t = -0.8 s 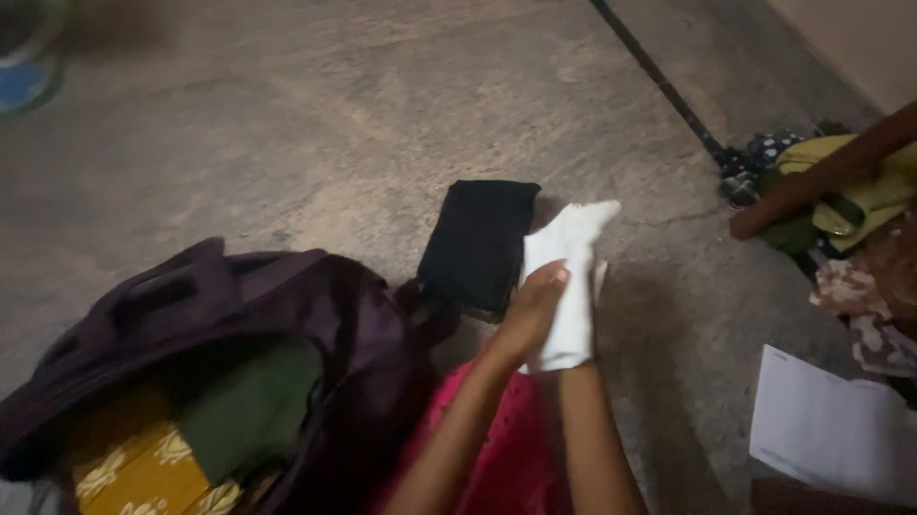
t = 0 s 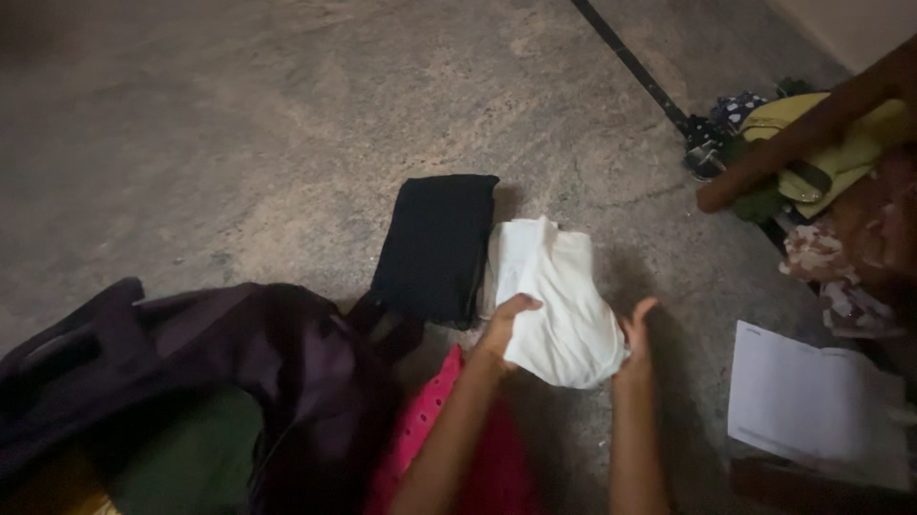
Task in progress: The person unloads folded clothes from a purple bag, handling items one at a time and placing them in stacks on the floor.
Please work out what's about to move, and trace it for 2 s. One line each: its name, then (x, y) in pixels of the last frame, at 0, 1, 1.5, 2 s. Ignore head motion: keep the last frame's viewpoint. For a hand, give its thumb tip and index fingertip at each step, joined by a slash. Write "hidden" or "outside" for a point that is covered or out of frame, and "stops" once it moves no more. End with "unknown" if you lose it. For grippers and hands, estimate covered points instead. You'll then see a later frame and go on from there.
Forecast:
folded white garment: (565, 323) (554, 329) (568, 325) (543, 277)
left hand: (532, 305)/(554, 302) (488, 295)/(544, 280) (528, 276)/(561, 294) (527, 279)/(513, 258)
right hand: (648, 300)/(593, 298) (563, 338)/(560, 306) (603, 332)/(598, 304) (573, 285)/(575, 268)

